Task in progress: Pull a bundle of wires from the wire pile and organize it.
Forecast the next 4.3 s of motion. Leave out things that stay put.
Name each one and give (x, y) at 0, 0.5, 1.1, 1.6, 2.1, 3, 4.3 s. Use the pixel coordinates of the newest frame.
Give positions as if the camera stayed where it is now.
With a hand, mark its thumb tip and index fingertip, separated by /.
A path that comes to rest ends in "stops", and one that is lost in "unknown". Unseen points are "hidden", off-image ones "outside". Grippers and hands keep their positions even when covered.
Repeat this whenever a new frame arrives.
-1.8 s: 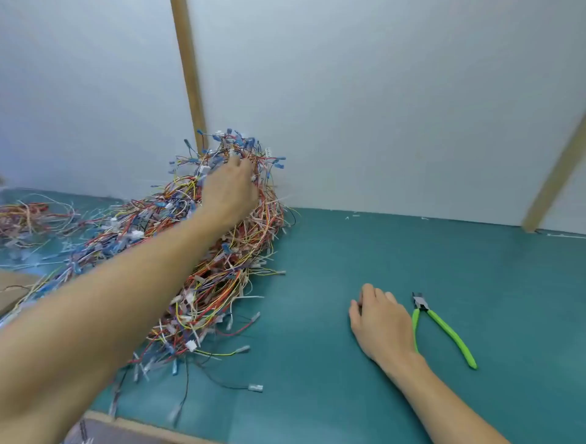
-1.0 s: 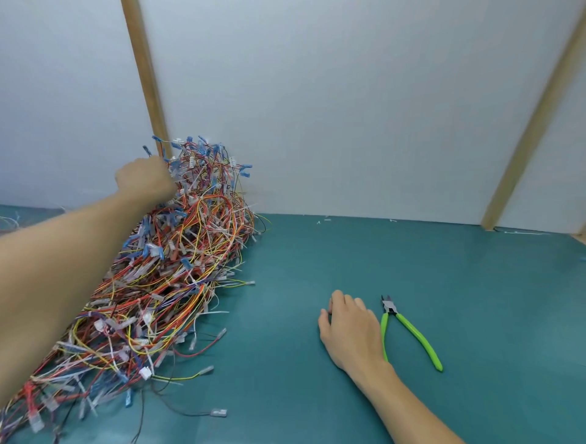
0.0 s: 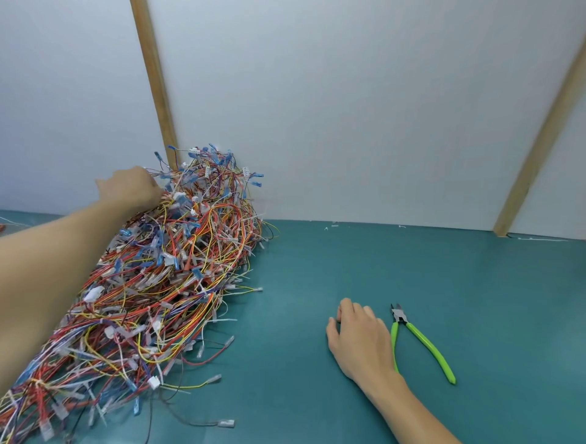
multicolored wire bundle: hidden hidden hidden hidden (309, 247) (319, 246) (316, 270)
left hand: (160, 190)/(147, 197) (204, 209)/(183, 203) (256, 253)/(236, 244) (220, 226)/(213, 216) (329, 243)/(315, 253) (299, 242)/(287, 275) (274, 278)/(276, 276)
right hand: (331, 314)/(341, 320) (332, 316)/(340, 321) (332, 314)/(341, 319) (332, 315)/(341, 320) (340, 308)/(345, 322) (368, 233)/(362, 233) (282, 271)/(286, 284)

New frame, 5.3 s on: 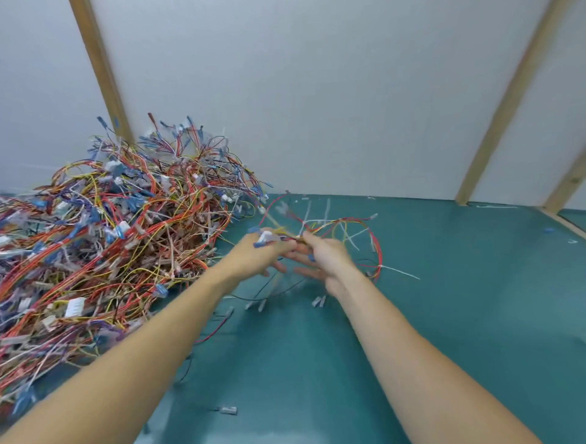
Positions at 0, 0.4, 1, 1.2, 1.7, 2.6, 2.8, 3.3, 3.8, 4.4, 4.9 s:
multicolored wire bundle: (311, 233) (317, 232) (311, 235) (311, 249) (311, 251) (311, 260) (313, 262) (314, 242) (327, 253) (319, 253) (326, 249)
left hand: (297, 245)/(298, 245) (281, 236)/(286, 237) (265, 236)/(273, 235) (285, 244)/(291, 243) (287, 253)/(297, 253) (274, 242)/(269, 226) (307, 266)/(308, 245) (277, 250)/(283, 247) (278, 262)/(285, 258) (302, 267)/(302, 272) (291, 262)/(298, 263)
right hand: (302, 232)/(292, 238) (328, 258)/(325, 254) (355, 249)/(361, 246) (327, 237)/(324, 223) (305, 264)/(310, 237) (314, 262)/(322, 262) (311, 268)/(315, 261) (349, 245)/(343, 259) (358, 227)/(334, 245) (327, 245)/(313, 245) (340, 239)/(336, 246)

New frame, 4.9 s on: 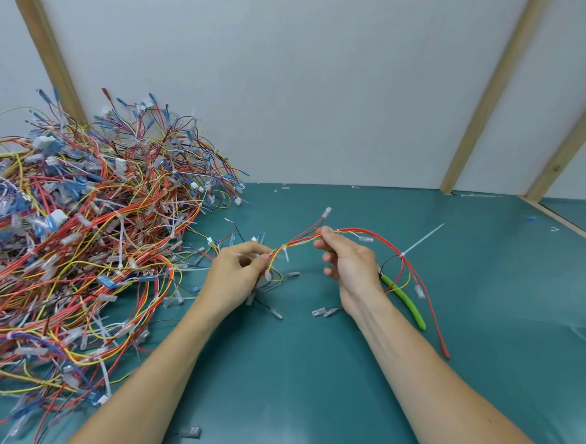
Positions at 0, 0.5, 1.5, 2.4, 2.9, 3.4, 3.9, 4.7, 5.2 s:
multicolored wire bundle: (307, 240) (302, 247) (303, 253) (287, 303) (276, 313) (298, 272) (300, 258) (311, 244) (318, 239)
left hand: (268, 255)/(276, 257) (285, 261)/(282, 259) (298, 263)/(292, 246) (298, 264)/(294, 263) (263, 243)/(276, 258) (212, 253)/(224, 229) (249, 262)/(249, 259) (273, 251)/(274, 250) (253, 241)/(255, 251)
right hand: (321, 229)/(317, 236) (309, 233)/(305, 247) (295, 246)/(293, 272) (304, 247)/(296, 258) (272, 267)/(285, 254) (348, 238)/(344, 254) (353, 225)/(343, 227) (315, 245)/(307, 244) (352, 246)/(364, 232)

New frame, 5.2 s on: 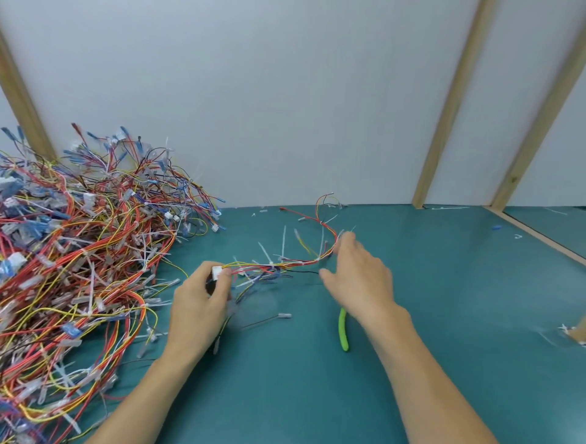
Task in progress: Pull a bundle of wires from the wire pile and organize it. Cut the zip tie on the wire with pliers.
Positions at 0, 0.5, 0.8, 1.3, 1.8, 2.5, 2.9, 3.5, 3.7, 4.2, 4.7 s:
multicolored wire bundle: (293, 263) (294, 261) (292, 273) (267, 243) (276, 245) (278, 310) (274, 310) (281, 309) (270, 280) (268, 292) (271, 294)
green-handled cutting pliers: (343, 320) (329, 295) (309, 278) (312, 277) (318, 277) (287, 256) (279, 276) (289, 264) (289, 249) (264, 273) (263, 301)
white zip tie tail: hidden hidden hidden hidden hidden hidden hidden (256, 295) (253, 256) (247, 261) (242, 266)
left hand: (227, 269)/(230, 280) (230, 270)/(236, 276) (247, 281)/(253, 290) (193, 256)/(205, 260) (208, 258)/(215, 253) (218, 290)/(225, 295) (202, 289)/(215, 275) (263, 322)/(251, 320) (257, 286)/(256, 289) (261, 286)/(259, 284) (249, 281)/(249, 286)
right hand: (327, 267)/(338, 253) (321, 305)/(337, 296) (306, 288)/(308, 287) (307, 295)/(334, 282) (324, 269)/(323, 295) (275, 287)/(282, 278) (275, 307)/(285, 292) (285, 288)/(289, 280) (280, 274)/(280, 266) (269, 293)/(284, 284) (281, 282)/(301, 285)

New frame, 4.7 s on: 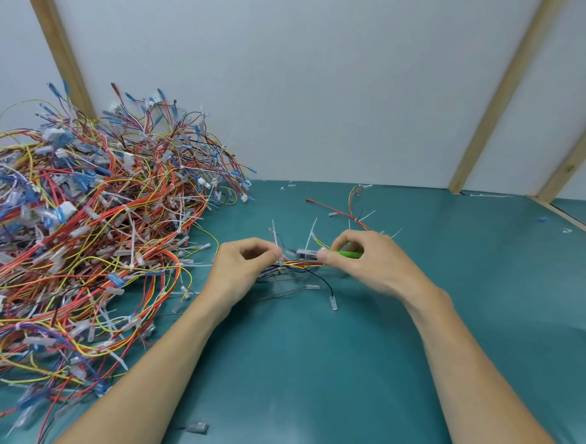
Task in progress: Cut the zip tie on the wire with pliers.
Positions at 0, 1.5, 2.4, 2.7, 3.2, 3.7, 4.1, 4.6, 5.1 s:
multicolored wire bundle: (302, 265) (304, 271) (303, 275) (303, 277) (304, 278) (303, 277) (297, 283) (305, 268) (305, 256)
green-handled cutting pliers: (330, 255) (315, 264) (315, 267) (315, 269) (316, 269) (319, 244) (306, 258) (324, 242) (326, 236)
white zip tie tail: (275, 234) (284, 238) (285, 241) (285, 243) (286, 244) (236, 216) (257, 239) hidden hidden
left hand: (281, 250)/(281, 255) (283, 243)/(282, 245) (283, 246)/(283, 249) (284, 247)/(283, 251) (284, 250)/(282, 252) (240, 224)/(244, 231) (252, 243)/(251, 247) (294, 268)/(293, 265) (280, 252)/(282, 244)
right hand: (315, 253)/(333, 259) (307, 276)/(318, 261) (307, 277)/(315, 263) (307, 278)/(316, 266) (306, 278)/(316, 266) (313, 250)/(329, 265) (307, 281)/(307, 272) (313, 266)/(321, 257) (310, 263)/(320, 251)

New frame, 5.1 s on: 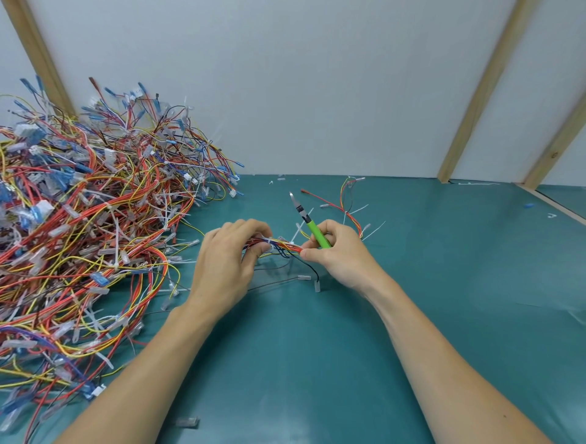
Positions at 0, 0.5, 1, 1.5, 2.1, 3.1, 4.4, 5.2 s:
multicolored wire bundle: (293, 248) (293, 246) (277, 246) (284, 251) (290, 258) (292, 273) (288, 251) (286, 229)
green-handled cutting pliers: (314, 228) (313, 225) (297, 229) (313, 223) (327, 219) (301, 243) (320, 245) (321, 221)
left hand: (268, 246)/(270, 237) (284, 246)/(278, 273) (280, 238)/(292, 249) (263, 232)/(275, 249) (251, 231)/(263, 244) (279, 251)/(270, 253) (269, 248)/(266, 252) (285, 240)/(282, 249)
right hand: (299, 255)/(309, 244) (300, 247)/(309, 239) (278, 249)/(291, 243) (297, 233)/(308, 232) (313, 236)/(322, 232) (301, 256)/(308, 252) (305, 255)/(327, 252) (297, 244)/(317, 237)

